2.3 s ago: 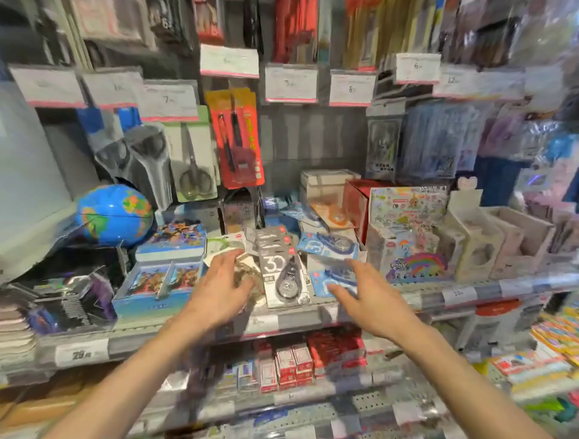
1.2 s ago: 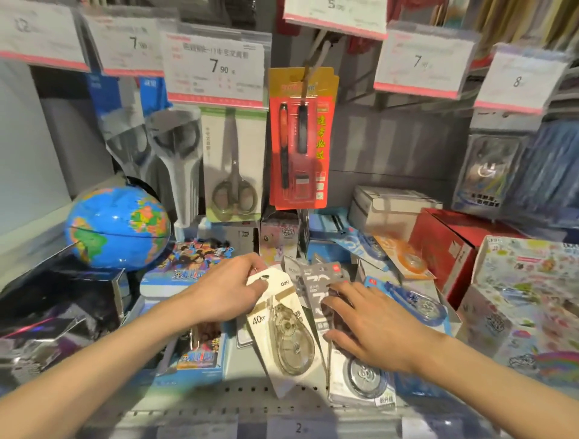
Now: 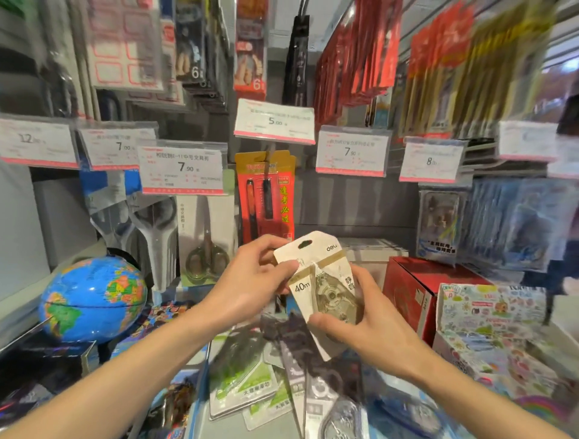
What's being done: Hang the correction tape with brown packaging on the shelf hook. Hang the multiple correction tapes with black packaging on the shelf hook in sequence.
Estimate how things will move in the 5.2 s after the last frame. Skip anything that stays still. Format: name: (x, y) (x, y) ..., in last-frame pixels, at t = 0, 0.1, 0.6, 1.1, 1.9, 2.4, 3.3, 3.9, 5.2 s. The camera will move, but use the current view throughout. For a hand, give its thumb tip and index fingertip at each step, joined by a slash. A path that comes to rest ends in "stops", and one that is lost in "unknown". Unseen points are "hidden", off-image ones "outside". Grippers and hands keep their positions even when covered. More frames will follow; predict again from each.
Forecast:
brown-packaged correction tape: (325, 292) (335, 278) (373, 244) (372, 232) (353, 211) (342, 212) (330, 209) (324, 205) (324, 205)
black-packaged correction tape: (333, 406) (333, 406) (333, 406) (333, 406) (333, 406) (333, 406) (333, 406) (333, 406) (331, 378)
white 7.90 price tag: (352, 152) (352, 152) (352, 152) (365, 134) (364, 137) (365, 135) (361, 146) stops
left hand: (294, 263)/(296, 250) (307, 244)/(307, 231) (330, 173)/(322, 172) (333, 143)/(335, 149) (336, 135)/(331, 142) (334, 134)/(325, 140) (316, 231)/(323, 202) (316, 251)/(308, 239) (301, 364)/(301, 345)
right hand: (314, 318)/(336, 264) (330, 303)/(347, 263) (368, 258)/(385, 234) (367, 246)/(384, 222) (348, 216)/(367, 195) (337, 217)/(351, 203) (341, 215)/(346, 212) (341, 221)/(351, 215) (331, 340)/(332, 331)

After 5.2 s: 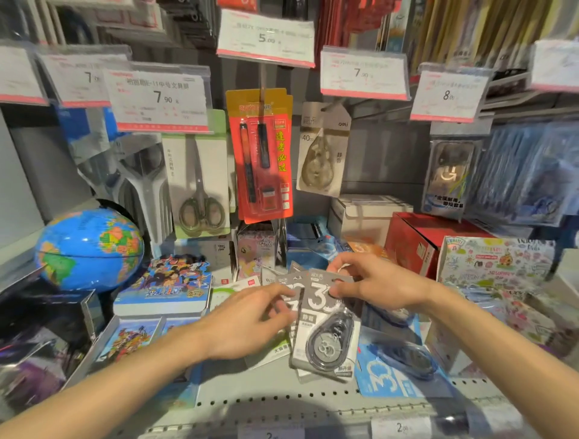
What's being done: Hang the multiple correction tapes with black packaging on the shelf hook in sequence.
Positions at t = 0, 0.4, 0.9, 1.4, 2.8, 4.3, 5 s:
black-packaged correction tape: (327, 324) (335, 270) (492, 207) outside (474, 138) (421, 143) (421, 143)
black-packaged correction tape: (294, 303) (294, 303) (294, 303) (294, 303) (294, 303) (294, 303) (314, 327)
white 8.00 price tag: (450, 94) (450, 94) (450, 94) (450, 94) (466, 71) (454, 88) (454, 88)
left hand: (298, 312)/(298, 295) (308, 280)/(303, 280) (379, 229)/(374, 232) (425, 169)/(423, 144) (434, 73)/(437, 60) (314, 303)/(307, 283) (297, 298)/(285, 289)
right hand: (328, 290)/(329, 282) (334, 248)/(334, 238) (401, 265)/(426, 183) (471, 226)/(532, 146) (419, 180)/(446, 131) (387, 317)/(381, 302) (389, 325)/(392, 317)

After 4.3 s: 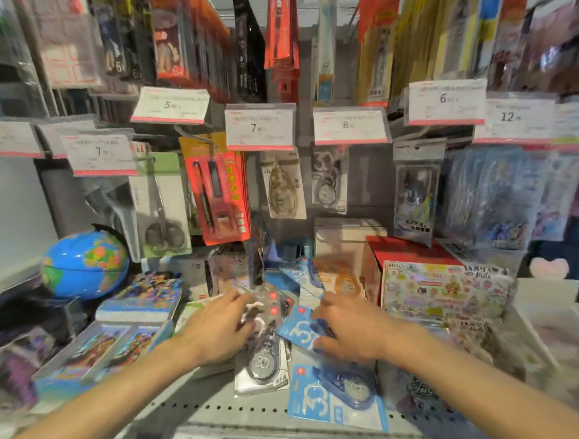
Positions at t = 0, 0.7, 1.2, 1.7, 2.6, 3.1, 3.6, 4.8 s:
black-packaged correction tape: (262, 350) (253, 344) (259, 286) (332, 246) (387, 180) (352, 161) (342, 171) (324, 172)
left hand: (254, 320)/(255, 301) (241, 315)/(234, 306) (242, 257)/(238, 251) (304, 222)/(296, 207) (320, 118)/(316, 110) (320, 117)/(316, 109) (319, 125)/(316, 115) (246, 298)/(243, 296)
right hand: (317, 339)/(321, 325) (322, 347)/(331, 340) (280, 307)/(292, 258) (324, 276)/(353, 208) (366, 224)/(411, 158) (338, 195)/(382, 139) (328, 202)/(367, 152) (331, 332)/(325, 314)

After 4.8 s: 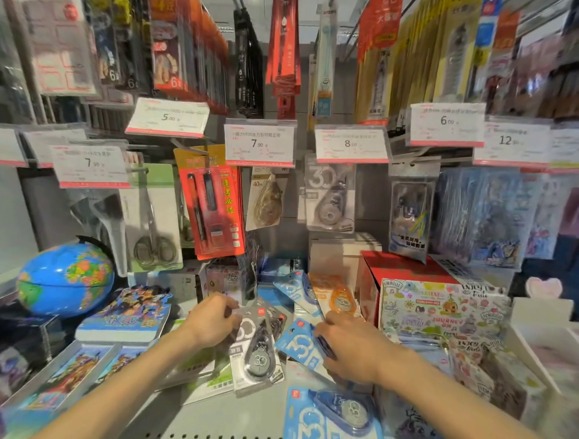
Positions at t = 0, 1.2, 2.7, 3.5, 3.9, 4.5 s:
black-packaged correction tape: (253, 348) (320, 271) (360, 193) (339, 194) (325, 195) (325, 195)
white 8.00 price tag: (352, 145) (352, 145) (358, 134) (354, 138) (352, 146) (352, 144)
left hand: (239, 316)/(236, 313) (286, 235)/(290, 236) (328, 130)/(321, 127) (325, 143)/(322, 134) (320, 161)/(318, 145) (254, 299)/(255, 287)
right hand: (328, 352)/(321, 332) (316, 301)/(336, 235) (346, 224)/(385, 170) (326, 221)/(358, 195) (327, 225)/(364, 197) (324, 344)/(326, 335)

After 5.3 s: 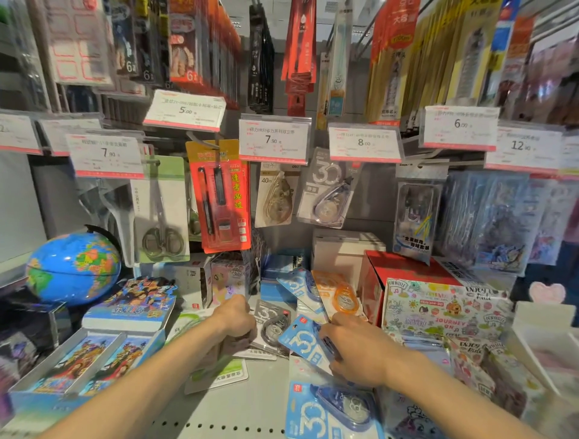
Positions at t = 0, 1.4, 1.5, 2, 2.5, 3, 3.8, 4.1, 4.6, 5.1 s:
black-packaged correction tape: (268, 326) (245, 303) (253, 300) (311, 280) (378, 248) (388, 227) (351, 192) (345, 197) (337, 202) (337, 202)
white 8.00 price tag: (365, 143) (365, 143) (365, 143) (365, 143) (365, 143) (368, 139) (371, 132) (369, 134) (365, 144) (360, 149)
left hand: (251, 332)/(246, 327) (227, 306)/(230, 292) (235, 302)/(237, 289) (287, 277)/(286, 272) (310, 221)/(308, 195) (336, 142)/(331, 137) (335, 133)/(334, 127) (335, 136)/(334, 129) (329, 158)/(332, 142) (296, 276)/(300, 258)
right hand: (335, 355)/(325, 335) (299, 325)/(302, 301) (287, 321)/(294, 284) (296, 312)/(317, 244) (364, 285)/(403, 217) (373, 261)/(415, 194) (338, 222)/(372, 176) (330, 224)/(365, 195) (331, 228)/(364, 209) (341, 303)/(340, 295)

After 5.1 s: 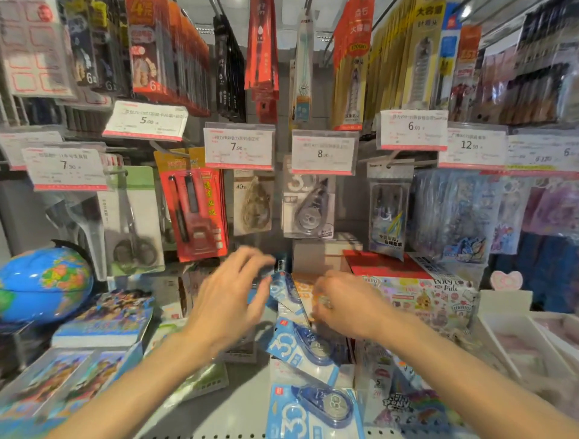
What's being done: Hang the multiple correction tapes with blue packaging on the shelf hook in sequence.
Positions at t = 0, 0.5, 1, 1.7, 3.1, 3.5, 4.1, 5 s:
blue-packaged correction tape: (304, 348) (297, 347) (278, 327) (367, 267) (415, 195) (422, 196) (384, 196) (383, 197)
left hand: (269, 280)/(273, 261) (273, 343)/(267, 355) (253, 319)/(253, 318) (331, 251)/(335, 249) (393, 128)/(395, 115) (390, 134)/(392, 119) (388, 140)/(391, 123) (315, 296)/(308, 287)
right hand: (317, 303)/(316, 295) (312, 357)/(332, 353) (289, 348)/(305, 329) (370, 298)/(384, 249) (405, 224)/(440, 181) (405, 225)/(442, 183) (372, 214)/(401, 194) (359, 306)/(357, 295)

